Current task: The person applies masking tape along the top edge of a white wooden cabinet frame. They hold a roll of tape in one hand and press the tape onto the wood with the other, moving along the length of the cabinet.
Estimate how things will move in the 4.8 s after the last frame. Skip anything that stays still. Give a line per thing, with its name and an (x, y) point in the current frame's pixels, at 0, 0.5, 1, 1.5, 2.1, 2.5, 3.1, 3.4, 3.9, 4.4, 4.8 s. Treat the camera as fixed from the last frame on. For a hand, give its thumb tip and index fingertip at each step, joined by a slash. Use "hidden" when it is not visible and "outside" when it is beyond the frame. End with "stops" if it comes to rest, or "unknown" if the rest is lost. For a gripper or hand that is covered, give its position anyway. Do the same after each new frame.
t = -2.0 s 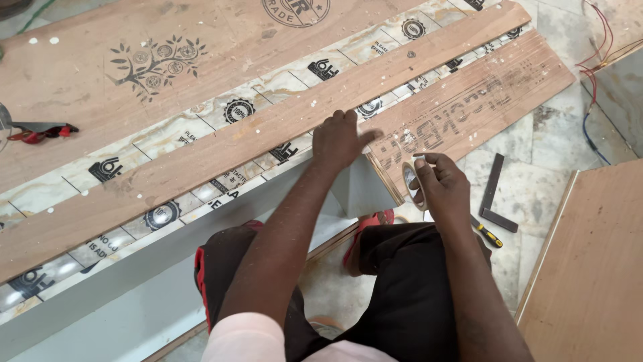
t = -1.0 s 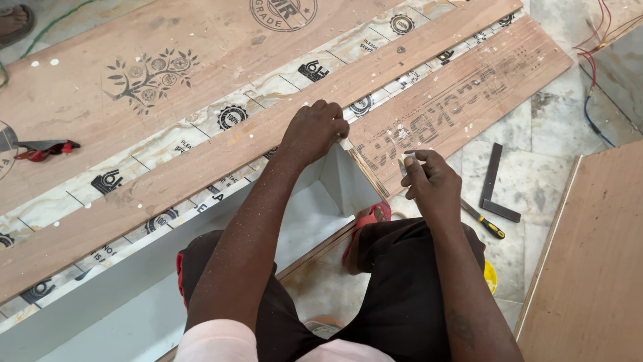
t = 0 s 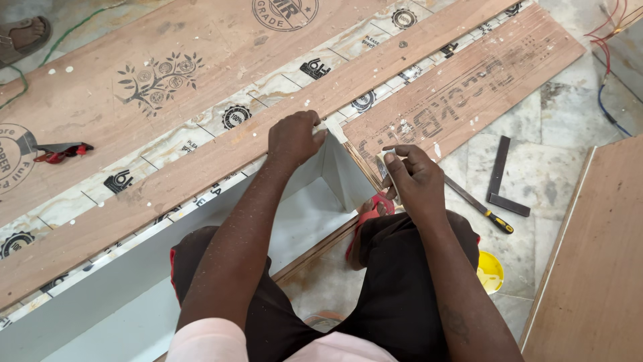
roll of cream masking tape: (387, 171) (382, 172) (383, 171) (379, 167) (352, 173) (323, 157) (318, 150) (317, 153) (318, 152) (315, 150) (316, 147)
left hand: (325, 135)/(315, 125) (326, 125)/(317, 123) (328, 120)/(319, 124) (331, 120)/(324, 118) (306, 108)/(295, 121) (320, 141)/(306, 136) (310, 116)/(302, 119) (306, 113)/(298, 118) stops
right hand: (388, 155)/(388, 153) (384, 159)/(384, 156) (381, 159)/(381, 158) (377, 156)/(379, 153) (354, 167)/(351, 141) (318, 152)/(315, 124) (315, 145)/(322, 135) (319, 143)/(321, 139) (316, 142)/(317, 138) (310, 154)/(313, 139) (307, 157)/(311, 138)

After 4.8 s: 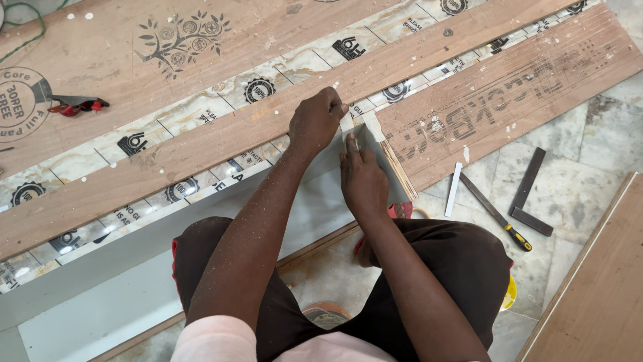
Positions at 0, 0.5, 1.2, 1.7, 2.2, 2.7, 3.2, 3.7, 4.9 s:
roll of cream masking tape: (353, 147) (352, 150) (351, 152) (349, 151) (341, 166) (305, 213) (338, 197) (339, 191) (333, 164)
left hand: (347, 106)/(336, 111) (346, 107)/(335, 112) (345, 125)/(321, 125) (357, 126)/(338, 119) (348, 138)/(339, 123) (342, 134)/(339, 122) (353, 146)/(338, 124) (345, 117)/(341, 119) (320, 117)/(313, 118)
right hand: (342, 157)/(349, 136) (337, 163)/(350, 135) (348, 174)/(351, 137) (337, 166)/(346, 137) (350, 144)/(351, 138) (311, 174)/(302, 175) (339, 180)/(338, 178) (339, 174)/(339, 170) (331, 144)/(330, 143)

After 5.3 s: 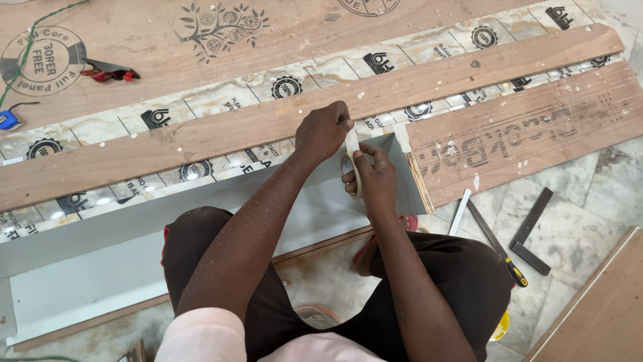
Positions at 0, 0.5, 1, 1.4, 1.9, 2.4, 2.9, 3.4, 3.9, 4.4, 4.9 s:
roll of cream masking tape: (353, 174) (346, 178) (345, 179) (346, 186) (321, 197) (357, 193) (338, 192) (336, 186) (334, 186) (331, 186) (329, 191)
left hand: (352, 122)/(345, 123) (352, 139)/(342, 140) (348, 131)/(340, 135) (357, 156)/(341, 145) (354, 154)/(341, 139) (354, 157)/(345, 138) (342, 160)/(335, 157) (336, 136)/(327, 135) (336, 132)/(326, 131) (335, 135)/(326, 133) (336, 150)/(327, 149)
right hand: (357, 151)/(357, 147) (352, 150)/(354, 157) (351, 150)/(354, 156) (353, 152)/(344, 158) (333, 165)/(327, 171) (352, 175)/(351, 163) (340, 171)/(333, 157) (339, 166)/(342, 160) (339, 162)/(337, 159) (336, 162)/(340, 160) (333, 161)/(338, 168)

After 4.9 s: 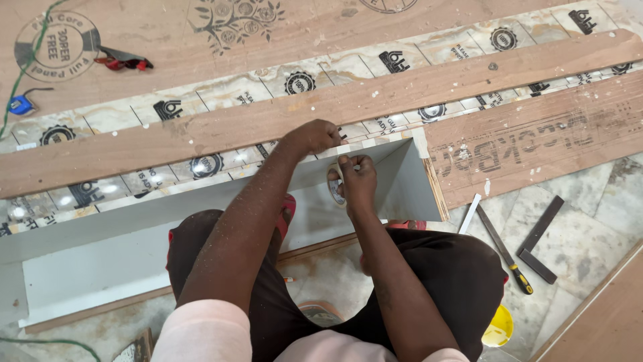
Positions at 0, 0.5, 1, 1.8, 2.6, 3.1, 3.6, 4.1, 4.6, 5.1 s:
roll of cream masking tape: (338, 184) (342, 181) (333, 183) (329, 187) (327, 188) (325, 189) (325, 189) (325, 189) (325, 189) (301, 208)
left hand: (345, 145)/(336, 144) (354, 151)/(342, 140) (349, 153)/(343, 136) (332, 162)/(329, 150) (329, 128)/(318, 126) (329, 126)/(316, 128) (327, 149)/(324, 148) (336, 157)/(324, 147) (329, 162)/(322, 142) (315, 146)/(319, 138)
right hand: (342, 155)/(347, 162) (349, 153)/(351, 157) (342, 156)/(337, 157) (322, 172)/(323, 156) (329, 168)/(332, 159) (330, 166)/(327, 165) (328, 158)/(328, 167) (334, 158)/(331, 161) (329, 161)/(323, 164) (305, 182)/(299, 184)

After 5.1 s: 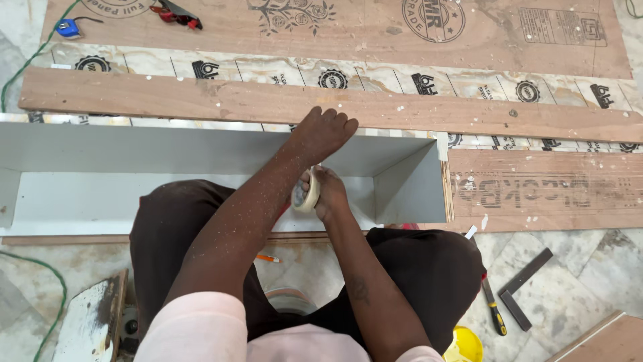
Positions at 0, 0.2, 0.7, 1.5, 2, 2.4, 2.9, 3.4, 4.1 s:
roll of cream masking tape: (306, 190) (325, 190) (339, 176) (333, 171) (329, 172) (327, 176) (326, 177) (326, 177) (307, 194)
left hand: (338, 135)/(344, 127) (347, 145)/(346, 110) (343, 150)/(332, 148) (342, 115)/(331, 118) (342, 123)/(333, 126) (340, 142)/(330, 136) (347, 146)/(335, 140) (335, 151)/(333, 131) (330, 142)/(336, 128)
right hand: (317, 167)/(311, 168) (324, 170)/(326, 163) (335, 161)/(338, 138) (340, 149)/(348, 148) (337, 151)/(342, 151) (337, 150)/(340, 157) (337, 150)/(337, 157) (337, 150)/(337, 154) (319, 172)/(314, 174)

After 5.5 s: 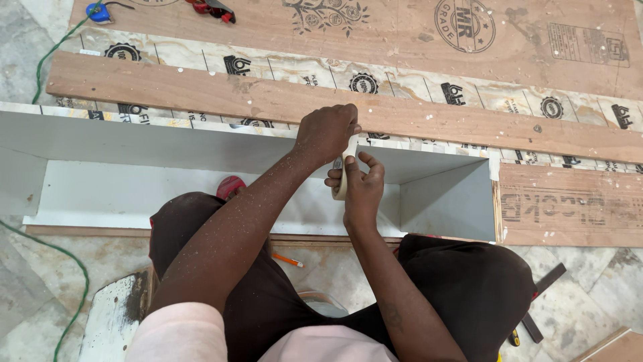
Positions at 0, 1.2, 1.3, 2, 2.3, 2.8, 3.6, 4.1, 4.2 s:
roll of cream masking tape: (340, 177) (333, 183) (333, 183) (333, 184) (334, 182) (315, 191) (315, 189) (318, 182) (320, 180)
left hand: (359, 129)/(347, 127) (349, 148)/(331, 140) (350, 149)/(336, 140) (346, 158)/(341, 142) (346, 159)/(340, 141) (347, 158)/(339, 141) (317, 139)/(293, 138) (324, 161)/(312, 152) (324, 157)/(314, 151)
right hand: (351, 156)/(359, 155) (344, 157)/(346, 164) (345, 156)/(346, 164) (348, 156)/(346, 162) (349, 157)/(343, 160) (337, 166)/(331, 165) (316, 173)/(323, 159) (318, 166)/(324, 145) (319, 166)/(331, 142)

